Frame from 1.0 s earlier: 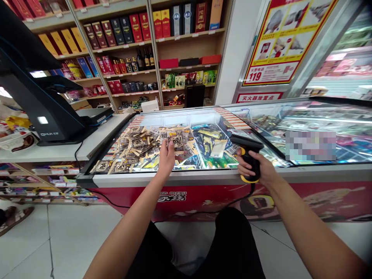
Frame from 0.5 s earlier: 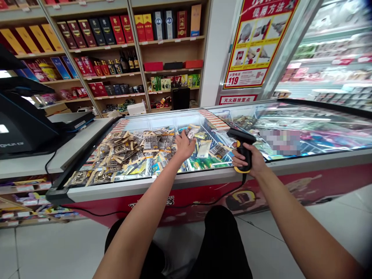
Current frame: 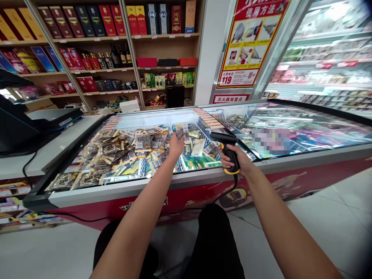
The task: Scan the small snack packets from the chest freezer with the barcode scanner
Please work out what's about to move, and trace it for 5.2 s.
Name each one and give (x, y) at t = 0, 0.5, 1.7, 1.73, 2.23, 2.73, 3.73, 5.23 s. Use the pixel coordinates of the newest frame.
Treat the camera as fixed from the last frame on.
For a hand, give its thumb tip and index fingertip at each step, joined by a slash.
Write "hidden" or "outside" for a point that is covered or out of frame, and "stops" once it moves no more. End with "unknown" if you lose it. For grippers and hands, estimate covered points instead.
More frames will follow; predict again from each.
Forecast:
small brown snack packet: (180, 135) (183, 133) (212, 150) (212, 150) (212, 150) (212, 150) (212, 150) hidden
small brown snack packet: hidden hidden (168, 159) (165, 159) (174, 144) hidden hidden (202, 145)
small brown snack packet: hidden hidden hidden hidden hidden (147, 164) (147, 164) (162, 149)
left hand: (184, 136)/(181, 132) (185, 137)/(184, 133) (172, 155)/(170, 154) (169, 159)/(168, 155) (174, 151)/(173, 151) unknown
right hand: (225, 145)/(223, 152) (220, 145)/(217, 151) (231, 140)/(228, 142) (231, 140)/(227, 142) (229, 139)/(226, 143) (222, 143)/(221, 148) (228, 143)/(223, 149) (223, 145)/(219, 150)

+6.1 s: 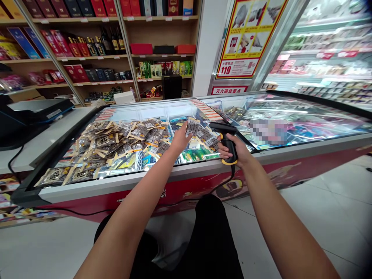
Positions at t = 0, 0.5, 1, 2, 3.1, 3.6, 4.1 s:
small brown snack packet: hidden hidden hidden (142, 131) (187, 129) (189, 128) (200, 121)
left hand: (191, 134)/(187, 121) (190, 137)/(190, 125) (202, 143)/(200, 132) (160, 144)/(153, 137) (190, 135)/(186, 130) (190, 135)/(186, 130) (199, 124)/(197, 119)

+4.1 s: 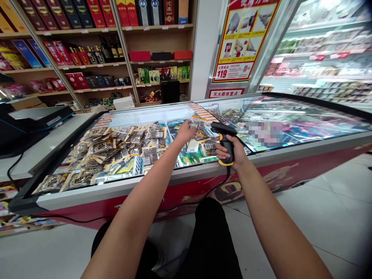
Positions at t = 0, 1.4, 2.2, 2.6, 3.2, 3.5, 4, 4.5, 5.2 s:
black and yellow barcode scanner: (226, 139) (224, 141) (220, 144) (220, 143) (219, 143) (220, 144) (217, 142) (211, 143) (213, 143)
small brown snack packet: hidden (187, 144) (185, 134) (185, 134) (186, 133) (186, 133) (187, 132) (186, 132) (181, 134)
left hand: (195, 128)/(193, 123) (188, 153)/(184, 139) (186, 141)/(185, 134) (185, 141)/(185, 134) unknown
right hand: (224, 136)/(219, 140) (221, 137)/(217, 141) (217, 140)/(213, 146) (218, 140)/(214, 146) (217, 139)/(213, 146) (218, 139)/(213, 146) (214, 138)/(210, 145) (208, 138)/(205, 145) (211, 140)/(207, 145)

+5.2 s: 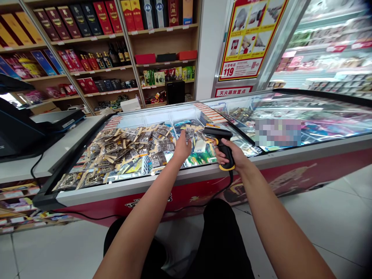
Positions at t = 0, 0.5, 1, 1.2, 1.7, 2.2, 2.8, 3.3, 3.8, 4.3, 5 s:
small brown snack packet: (189, 134) (189, 133) (188, 121) (193, 123) hidden hidden hidden hidden hidden hidden hidden
small brown snack packet: hidden hidden hidden hidden hidden (159, 138) (180, 126) (182, 128) (194, 121) hidden hidden
left hand: (190, 140)/(189, 131) (189, 139)/(188, 131) (188, 124)/(183, 118) (191, 126)/(189, 122) (185, 134)/(182, 132) (166, 149)/(164, 144) (181, 130)/(180, 125) (181, 132)/(179, 126) (190, 119)/(187, 116) (178, 144)/(179, 140) (178, 135)/(177, 132)
right hand: (220, 140)/(215, 145) (225, 138)/(218, 144) (226, 135)/(219, 140) (225, 134)/(219, 139) (222, 136)/(217, 140) (221, 137)/(216, 141) (215, 139)/(213, 146) (214, 140)/(211, 147) (222, 136)/(216, 142) (221, 136)/(215, 142) (218, 138)/(215, 144)

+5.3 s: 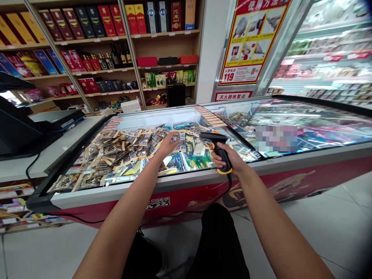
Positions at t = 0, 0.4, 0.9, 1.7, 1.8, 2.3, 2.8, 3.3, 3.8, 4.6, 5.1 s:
black and yellow barcode scanner: (219, 147) (215, 150) (214, 150) (214, 151) (215, 151) (225, 144) (226, 144) (224, 144) (220, 149) (220, 150) (224, 147)
small brown snack packet: (178, 139) (177, 137) (177, 138) (175, 137) (175, 137) (191, 126) (200, 131) hidden hidden hidden hidden
small brown snack packet: hidden hidden hidden hidden hidden hidden hidden (161, 160) (174, 135) (177, 139) (178, 137)
left hand: (178, 140)/(177, 135) (176, 137)/(169, 131) (175, 136)/(169, 131) (176, 136)/(170, 131) (176, 135)/(170, 131) (189, 130)/(186, 122) (194, 132)/(194, 129) (165, 164)/(153, 155) (174, 140)/(174, 137) (178, 145)/(175, 136) (176, 141)/(172, 133)
right hand: (215, 144)/(212, 149) (210, 145)/(210, 152) (209, 145)/(209, 152) (209, 146)/(209, 153) (211, 146)/(211, 153) (224, 140)/(218, 145) (226, 140)/(220, 144) (223, 141)/(218, 146) (217, 144)/(215, 150) (217, 146)/(213, 152) (222, 144)/(217, 148)

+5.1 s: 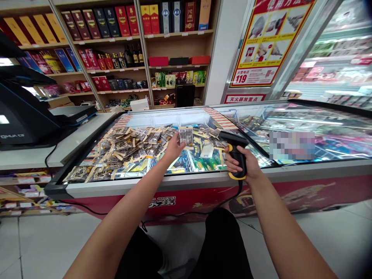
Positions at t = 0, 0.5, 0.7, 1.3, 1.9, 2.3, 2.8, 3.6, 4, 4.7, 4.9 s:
black and yellow barcode scanner: (236, 150) (240, 148) (238, 148) (236, 149) (226, 154) (226, 154) (232, 152) (236, 149) stops
small brown snack packet: (187, 137) (204, 143) hidden hidden hidden hidden hidden hidden hidden hidden hidden
small brown snack packet: hidden hidden hidden (170, 134) (178, 134) (179, 135) (181, 136) (207, 144) hidden hidden hidden
small brown snack packet: hidden hidden hidden hidden hidden hidden hidden hidden hidden (172, 136) (176, 129)
left hand: (185, 141)/(180, 133) (208, 149)/(202, 139) (214, 152)/(205, 136) (176, 133)/(168, 131) (178, 130)/(172, 125) unknown
right hand: (234, 147)/(228, 151) (238, 144)/(232, 148) (237, 144)/(230, 148) (235, 145)/(228, 149) (224, 149)/(221, 158) (223, 148)/(219, 156) (230, 146)/(223, 153) (236, 145)/(228, 150) stops

